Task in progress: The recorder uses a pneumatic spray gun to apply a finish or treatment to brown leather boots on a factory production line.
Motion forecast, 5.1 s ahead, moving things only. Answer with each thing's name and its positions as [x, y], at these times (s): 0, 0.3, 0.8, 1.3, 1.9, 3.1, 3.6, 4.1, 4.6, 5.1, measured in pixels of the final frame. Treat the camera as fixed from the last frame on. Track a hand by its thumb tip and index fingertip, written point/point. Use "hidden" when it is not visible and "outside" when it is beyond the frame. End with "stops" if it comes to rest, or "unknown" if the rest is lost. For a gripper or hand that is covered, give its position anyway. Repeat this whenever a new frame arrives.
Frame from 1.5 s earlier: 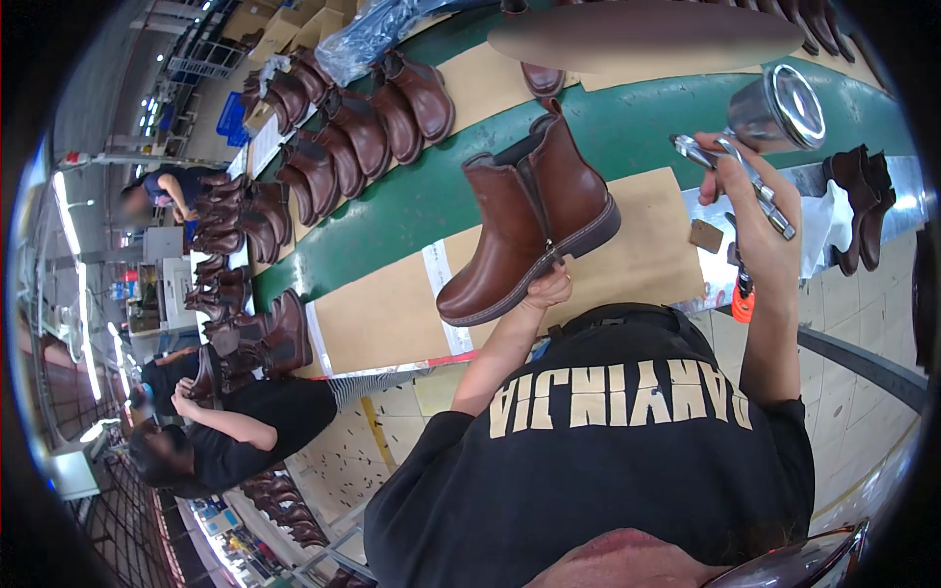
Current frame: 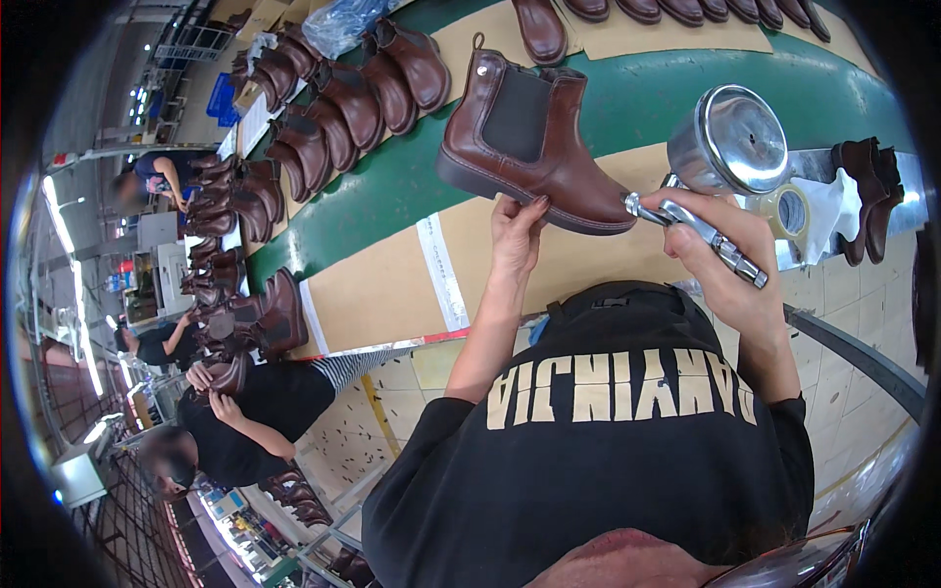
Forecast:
metal spray gun: [710, 184] [698, 196] [714, 197] [730, 185] [749, 171] [724, 193] [693, 209] [737, 167] [747, 161] [753, 140]
brown leather ankle boot: [529, 154] [534, 148] [532, 146] [540, 157] [547, 175] [536, 191] [534, 190] [543, 195] [539, 173] [539, 166]
left hand: [541, 203]/[534, 182] [546, 206]/[535, 187] [551, 205]/[535, 183] [531, 203]/[530, 184] [503, 197]/[527, 182] [529, 192]/[570, 196] [522, 191]/[576, 201] [541, 199]/[557, 189] [502, 199]/[526, 187] [521, 215]/[525, 195]
right hand: [670, 236]/[657, 208] [662, 252]/[649, 223] [675, 247]/[666, 218] [691, 229]/[683, 205] [706, 208]/[696, 177] [678, 245]/[670, 213] [663, 260]/[657, 231] [690, 214]/[675, 183] [715, 195]/[695, 173] [718, 164]/[699, 149]

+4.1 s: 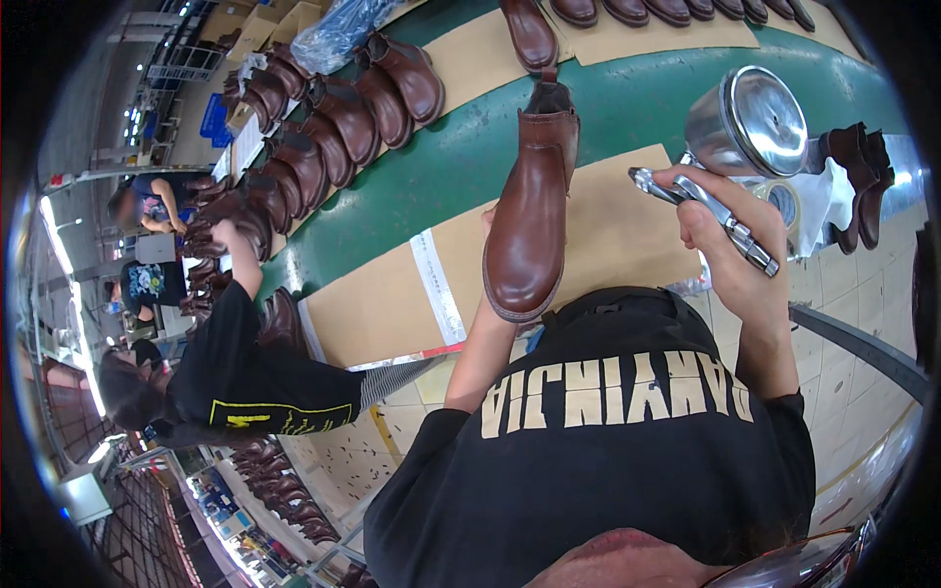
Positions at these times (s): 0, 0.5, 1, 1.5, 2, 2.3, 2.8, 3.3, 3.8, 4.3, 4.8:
metal spray gun: [723, 165] [734, 158] [738, 136] [735, 157] [702, 153] [689, 145] [667, 137] [652, 135] [653, 142] [654, 146] [671, 172]
brown leather ankle boot: [532, 206] [525, 180] [528, 173] [510, 165] [488, 139] [471, 52] [475, 26] [465, 12] [473, 15] stops
brown leather ankle boot: [409, 76] [409, 76] [409, 76] [409, 76] [409, 76] [409, 76] [409, 76] [409, 76] [409, 76] [411, 55] [347, 38]
left hand: [531, 210]/[547, 199] [493, 212]/[517, 199] [513, 227]/[515, 206] [519, 228]/[505, 202] [497, 199]/[498, 179] [473, 107]/[474, 100] [505, 79]/[459, 84] [520, 91]/[461, 67] [428, 137]/[428, 145] [414, 81]/[429, 83] [334, 82]/[385, 34]
right hand: [679, 216]/[662, 186] [703, 194]/[682, 174] [705, 164]/[685, 150] [706, 179]/[689, 162] [682, 174]/[667, 168] [671, 164]/[660, 162] [645, 157]/[637, 157] [633, 156]/[626, 156] [634, 162]/[626, 163] [632, 171]/[624, 166] [648, 199]/[636, 191]

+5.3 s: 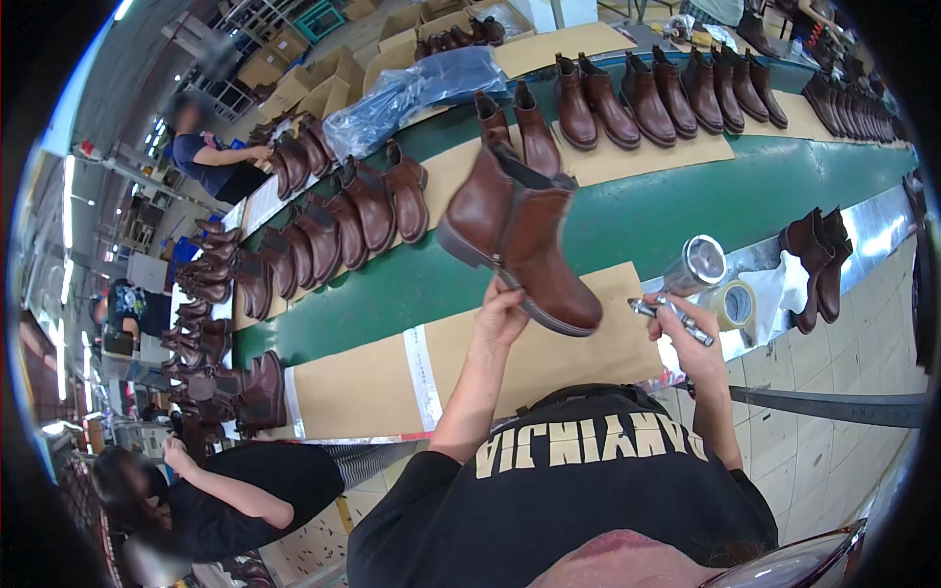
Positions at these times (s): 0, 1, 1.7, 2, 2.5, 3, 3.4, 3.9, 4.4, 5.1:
metal spray gun: [684, 288] [687, 222] [684, 242] [673, 264] [648, 286] [647, 290] [688, 268] [655, 297] [682, 260] [684, 252]
brown leather ankle boot: [518, 235] [522, 258] [519, 251] [517, 251] [514, 250] [511, 254] [516, 260] [513, 258] [515, 266] [502, 292]
left hand: [518, 292]/[519, 252] [557, 316]/[529, 284] [556, 316]/[528, 281] [553, 314]/[528, 282] [551, 310]/[529, 282] [542, 310]/[521, 290] [544, 313]/[530, 296] [540, 314]/[520, 295] [535, 316]/[524, 302] [485, 301]/[530, 291]
right hand: [660, 312]/[648, 303] [645, 260]/[634, 235] [642, 280]/[636, 258] [632, 304]/[626, 282] [608, 331]/[602, 308] [608, 333]/[601, 309] [648, 299]/[639, 274] [614, 338]/[606, 312] [639, 290]/[631, 268] [646, 283]/[635, 265]

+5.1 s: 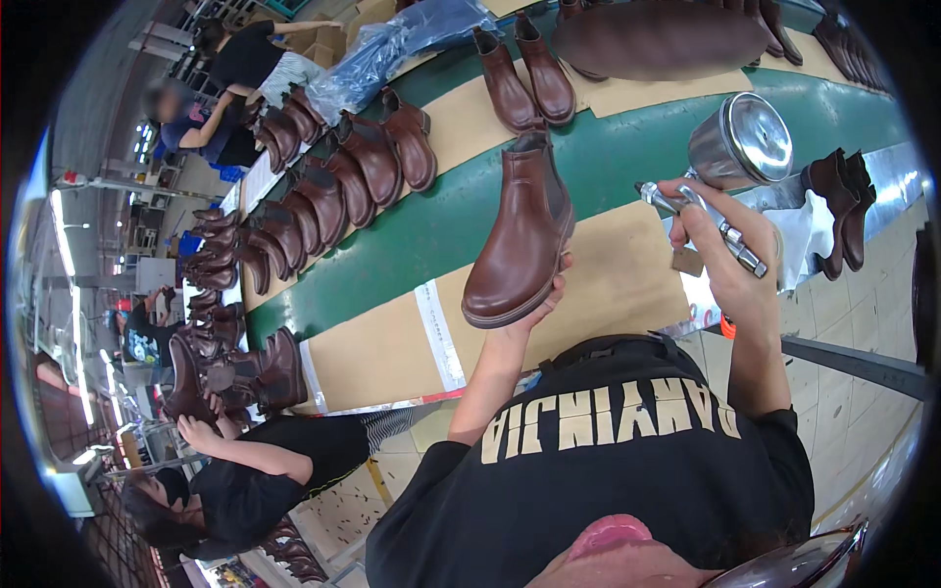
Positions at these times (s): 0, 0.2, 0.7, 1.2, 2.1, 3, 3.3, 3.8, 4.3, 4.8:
metal spray gun: [723, 176] [700, 174] [695, 176] [679, 234] [712, 212] [710, 183] [692, 198] [695, 193] [668, 224] [693, 214]
left hand: [503, 245]/[550, 231] [507, 248]/[559, 239] [506, 248]/[568, 241] [502, 243]/[565, 236] [493, 258]/[564, 255] [492, 250]/[559, 241] [492, 249]/[549, 231] [497, 253]/[558, 245] [485, 246]/[538, 224] [477, 249]/[523, 223]
right hand: [686, 210]/[670, 192] [666, 217]/[650, 199] [653, 223]/[640, 201] [640, 286]/[631, 259] [666, 257]/[656, 232] [683, 212]/[663, 195] [654, 242]/[636, 220] [653, 243]/[634, 215] [627, 280]/[614, 253] [652, 261]/[638, 232]

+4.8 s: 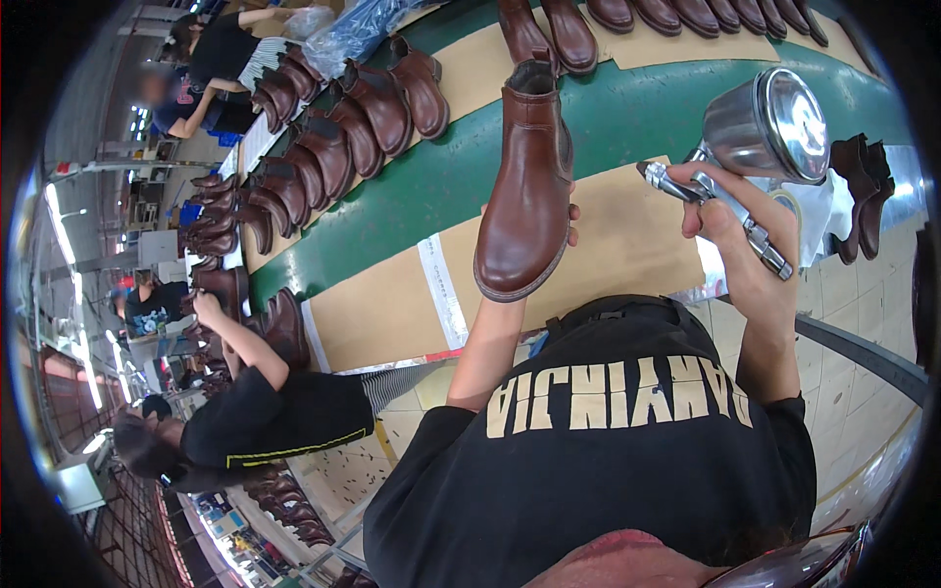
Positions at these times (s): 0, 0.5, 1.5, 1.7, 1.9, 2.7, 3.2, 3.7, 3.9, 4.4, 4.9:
metal spray gun: [740, 166] [737, 169] [716, 174] [708, 183] [697, 189] [722, 158] [698, 166] [677, 168] [678, 165] [657, 199] [649, 287]
brown leather ankle boot: [526, 184] [530, 188] [516, 150] [513, 147] [510, 143] [484, 144] [492, 125] [475, 59] [478, 54] stops
left hand: [496, 195]/[545, 169] [502, 198]/[550, 175] [536, 210]/[520, 187] [538, 209]/[517, 188] [537, 204]/[510, 178] [456, 230]/[478, 176] [476, 174]/[486, 165] [464, 84]/[473, 86] [459, 91]/[460, 99] [527, 244]/[532, 238] [539, 236]/[543, 226]
right hand: [697, 211]/[679, 180] [697, 202]/[681, 177] [677, 210]/[664, 189] [670, 221]/[659, 198] [661, 232]/[648, 209] [686, 185]/[671, 172] [670, 189]/[658, 188] [654, 186]/[647, 188] [656, 185]/[647, 184] [633, 237]/[626, 229] [615, 325]/[614, 303]

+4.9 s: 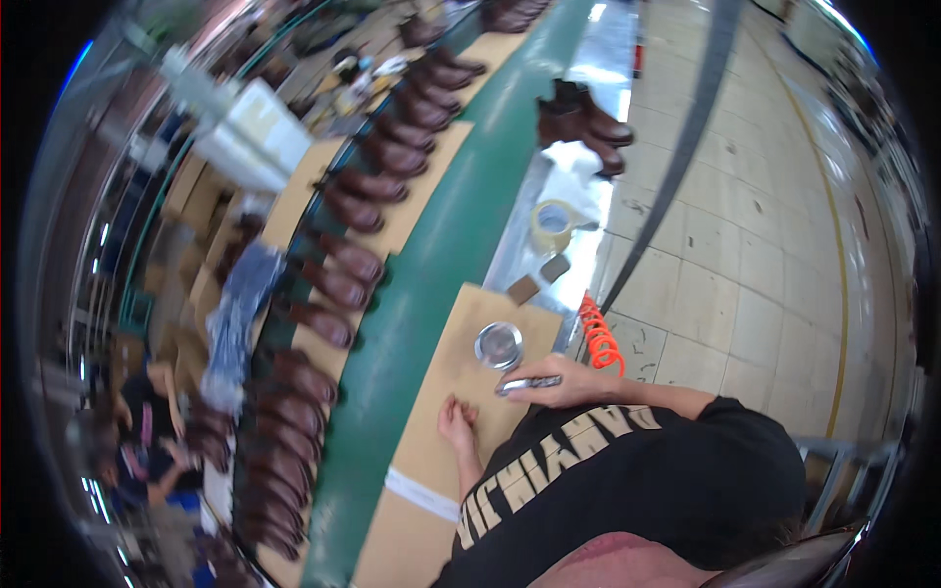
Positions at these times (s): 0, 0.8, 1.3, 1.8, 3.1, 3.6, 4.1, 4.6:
metal spray gun: [509, 363] [508, 376] [501, 363] [480, 341] [487, 334] [491, 342] [487, 354] [477, 347]
brown leather ankle boot: [301, 376] [301, 376] [301, 376] [301, 376] [301, 376] [290, 370] [239, 429] [376, 417]
left hand: [456, 406]/[452, 398] [458, 396]/[455, 386] [344, 367]/[370, 360] [318, 353]/[351, 337] [353, 377]/[370, 369] [315, 380]/[329, 378] [280, 435]/[285, 402] [441, 419]/[423, 406]
right hand: [513, 402]/[505, 393] [514, 406]/[502, 401] [507, 395]/[498, 391] [484, 372]/[478, 371] [487, 359]/[482, 360] [493, 370]/[486, 369] [493, 381]/[481, 378] [480, 384]/[454, 372]

